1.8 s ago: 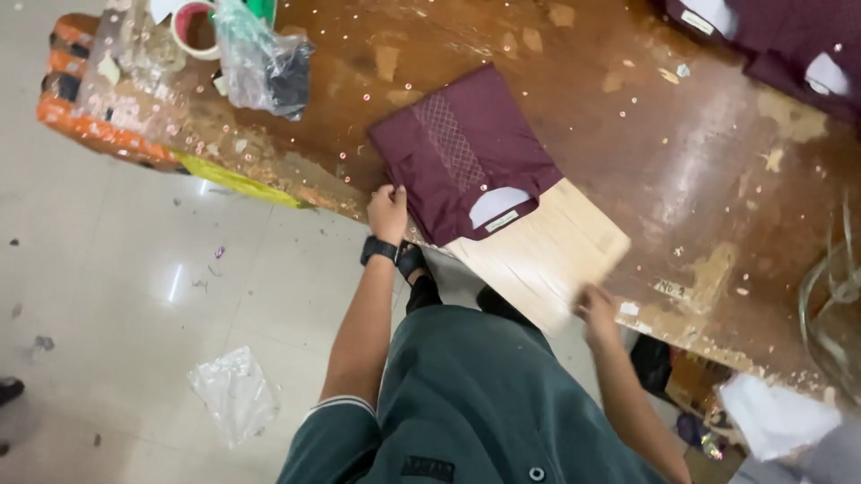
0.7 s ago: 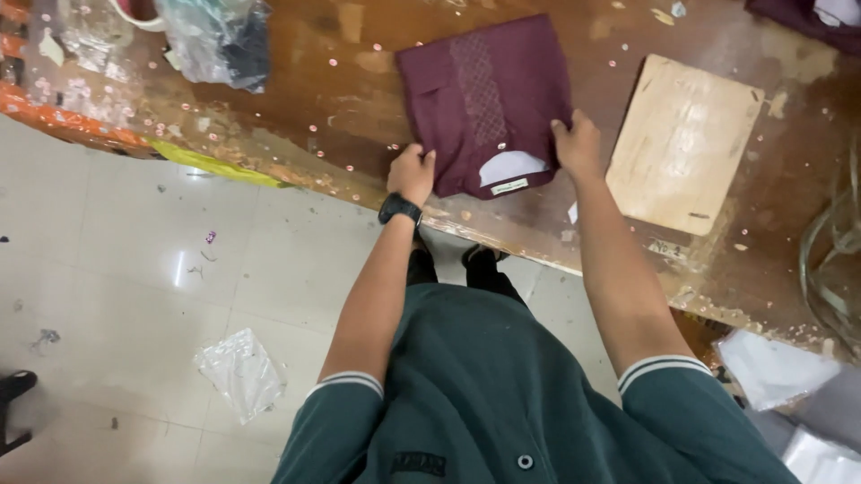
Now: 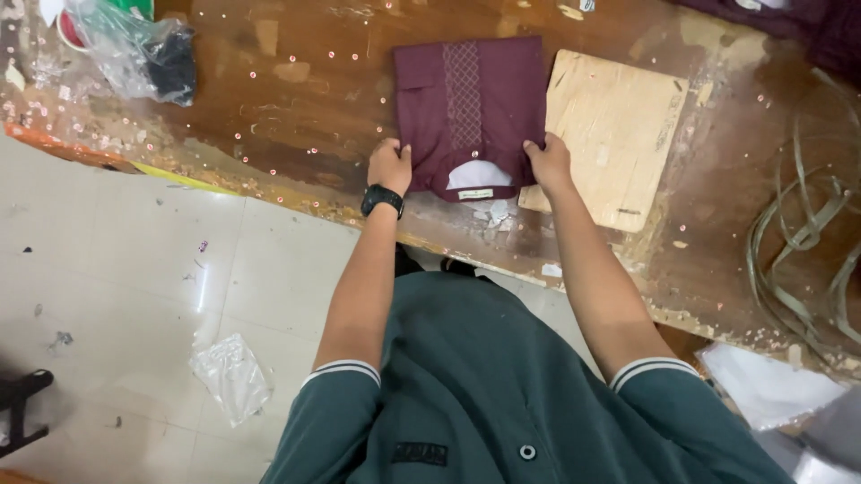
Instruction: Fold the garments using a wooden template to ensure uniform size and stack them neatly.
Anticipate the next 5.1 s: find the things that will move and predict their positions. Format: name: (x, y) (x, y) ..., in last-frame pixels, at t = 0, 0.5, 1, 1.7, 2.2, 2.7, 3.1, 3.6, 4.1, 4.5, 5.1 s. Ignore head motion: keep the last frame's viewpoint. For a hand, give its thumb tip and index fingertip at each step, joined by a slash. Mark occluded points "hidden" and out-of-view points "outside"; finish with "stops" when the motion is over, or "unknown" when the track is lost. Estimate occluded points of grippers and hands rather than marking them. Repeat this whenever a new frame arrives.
maroon shirt: (470, 117) (458, 138) (367, 81) outside stops
maroon shirt: hidden hidden hidden hidden hidden outside outside outside outside outside (420, 323)
left hand: (406, 146)/(399, 146) (398, 163)/(389, 158) (291, 82)/(292, 67) outside outside (315, 266)/(301, 244) (308, 469)/(283, 474) outside outside outside (367, 344)/(377, 342)
right hand: (527, 144)/(532, 140) (508, 165)/(522, 117) (403, 108)/(391, 76) outside (353, 131)/(345, 115) (331, 248)/(314, 238) (332, 423)/(321, 424) outside outside/(193, 471) (349, 372)/(337, 352) (579, 349)/(578, 340)

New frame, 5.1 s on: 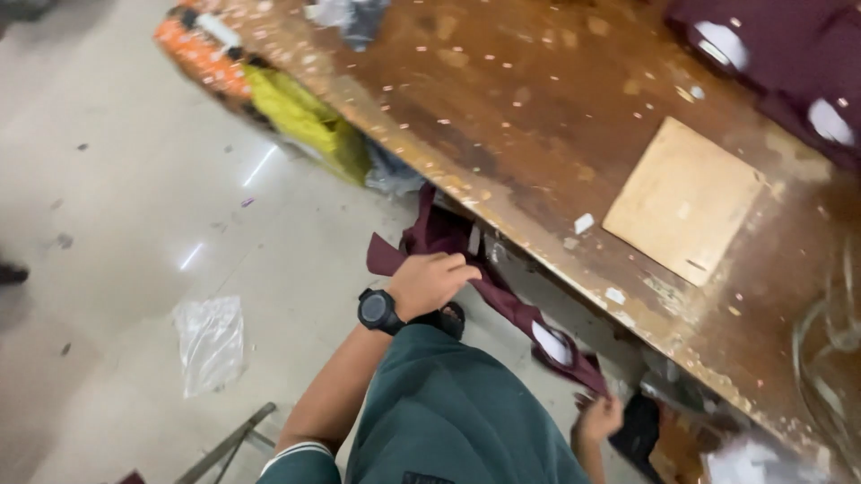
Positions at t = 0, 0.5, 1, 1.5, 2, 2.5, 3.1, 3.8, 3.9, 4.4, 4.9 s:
wooden folding board: (680, 201) (680, 201) (680, 201) (680, 201) (729, 243) outside (463, 107) (464, 95) stops
maroon shirt: (491, 296) (652, 163) (552, 85) (590, 114) (583, 135) (583, 135) (583, 135) (576, 163) (574, 163) (567, 181) (594, 150)
left hand: (464, 277)/(474, 278) (464, 173)/(461, 176) (451, 72)/(450, 52) (508, 65)/(507, 44) (605, 233)/(622, 205) (447, 129)/(438, 105) (387, 79)/(383, 73) (385, 178)/(386, 156) (395, 188)/(390, 176) (388, 130)/(386, 115) (472, 44)/(471, 35)
right hand: (601, 401)/(602, 391) (769, 74)/(768, 56) (598, 161)/(623, 149) (644, 190)/(669, 180) (711, 266)/(710, 274) outside (519, 49)/(527, 42) (593, 320)/(578, 324) (582, 303)/(559, 300) (589, 317)/(589, 307) (667, 220)/(686, 229)

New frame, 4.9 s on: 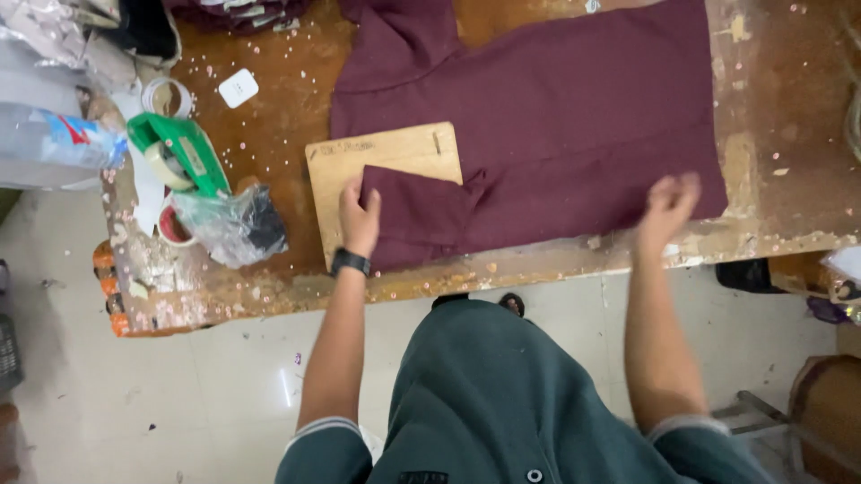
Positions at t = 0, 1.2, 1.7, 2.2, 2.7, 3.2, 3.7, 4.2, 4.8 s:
wooden folding board: (370, 161) (370, 161) (370, 161) (370, 161) (370, 161) (370, 161) (370, 161) (370, 161) (331, 184)
maroon shirt: (538, 141) (519, 146) (522, 189) (517, 191) (483, 185) (460, 189) (459, 189) (411, 199) (398, 195)
left hand: (372, 191)/(361, 178) (364, 66)/(358, 83) (375, 197)/(368, 178) (493, 208)/(486, 190) (701, 229)/(703, 205) (579, 244)/(572, 241) (600, 249)/(557, 223) (367, 265)/(363, 262) (332, 281)/(334, 282)
right hand: (667, 183)/(691, 175) (651, 50)/(646, 35) (638, 187)/(655, 155) (702, 140)/(719, 126) (698, 106)/(706, 85) (587, 142)/(572, 119) (596, 182)/(585, 184) (344, 220)/(339, 212) (359, 144)/(355, 128)

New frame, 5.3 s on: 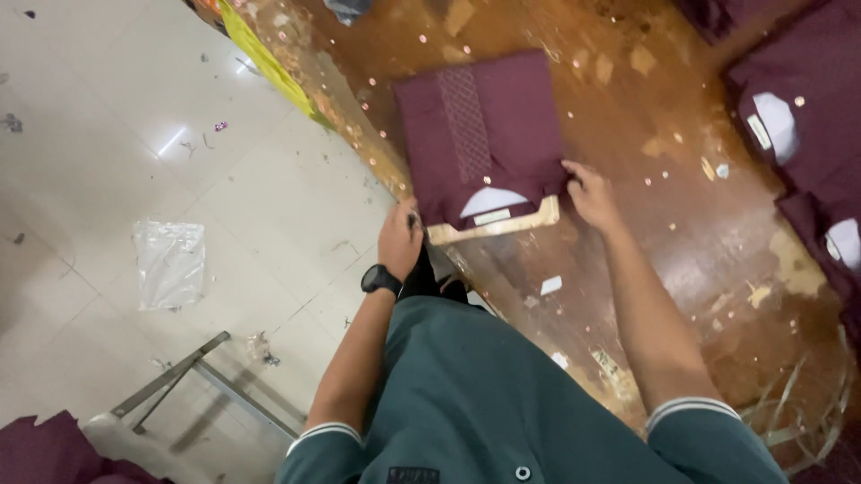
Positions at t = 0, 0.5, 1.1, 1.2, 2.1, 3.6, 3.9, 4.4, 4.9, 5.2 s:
wooden folding board: (495, 226) (492, 231) (514, 248) (524, 275) (645, 299) stops
maroon shirt: (482, 137) (480, 140) (485, 143) (487, 142) (484, 163) outside stops
maroon shirt: (54, 454) (54, 454) (54, 454) (54, 454) (54, 454) (54, 454) (54, 454) (54, 454) (54, 454) outside
left hand: (415, 223)/(415, 200) (427, 208)/(419, 202) (418, 177)/(417, 181) (421, 174)/(421, 183) (435, 182)/(426, 184) (467, 244)/(485, 231) (364, 262)/(368, 245) outside outside outside
right hand: (572, 182)/(563, 162) (548, 178)/(560, 168) (518, 268)/(515, 274) (543, 325)/(537, 329) (526, 189)/(526, 176) (515, 258)/(530, 241) (407, 256)/(406, 237) (288, 432)/(277, 425) outside outside/(89, 475)

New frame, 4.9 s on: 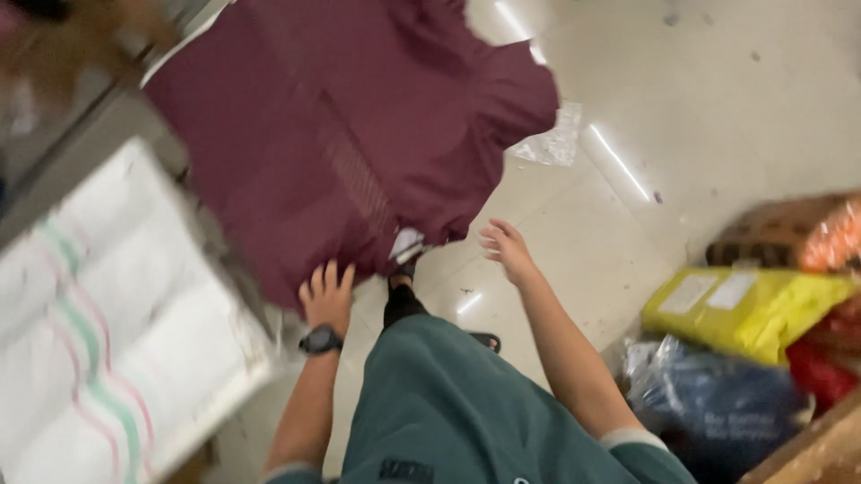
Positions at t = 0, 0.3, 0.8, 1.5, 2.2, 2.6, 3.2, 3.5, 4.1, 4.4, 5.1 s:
maroon shirt: (343, 134) (340, 116) (600, 304) outside outside outside outside outside stops
left hand: (346, 295)/(350, 270) (351, 281)/(368, 270) (600, 340)/(593, 336) outside outside outside outside outside outside outside outside
right hand: (490, 227)/(490, 222) (505, 175)/(524, 168) outside outside outside outside outside outside outside outside outside

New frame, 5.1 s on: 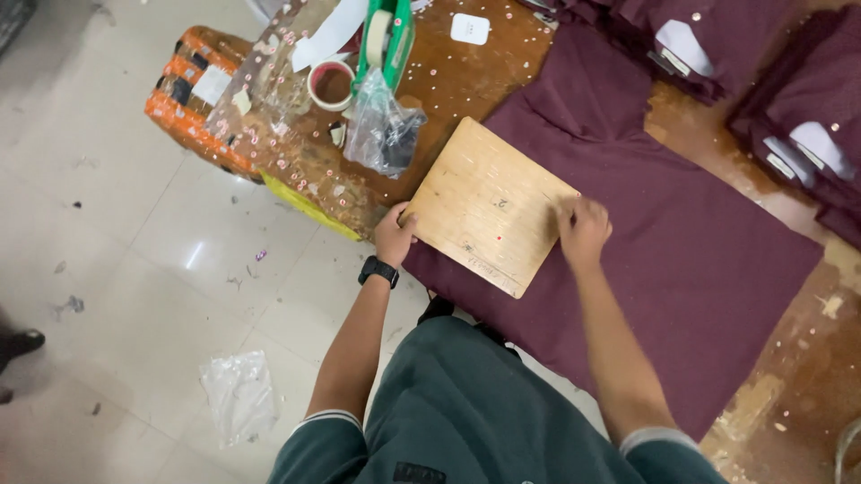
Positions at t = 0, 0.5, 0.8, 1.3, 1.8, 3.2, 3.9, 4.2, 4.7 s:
wooden folding board: (490, 206) (493, 177) stops
maroon shirt: (632, 249) (632, 249) (626, 276) (641, 303) (655, 246) (627, 238) (613, 245) (621, 242) (643, 228)
left hand: (416, 217)/(410, 205) (400, 276)/(391, 263) (430, 313)/(428, 302) (452, 293)/(441, 258) (514, 211)/(517, 192) (543, 239)/(553, 222) (558, 240)/(562, 224) (571, 262)/(582, 244) (594, 110)/(583, 95)
right hand: (562, 212)/(567, 207) (679, 439)/(681, 439) (652, 425)/(625, 393) (729, 457)/(712, 469) (646, 333)/(673, 328) (746, 377)/(751, 378) (730, 400)/(734, 401) (722, 366)/(732, 366) (769, 249)/(788, 240)

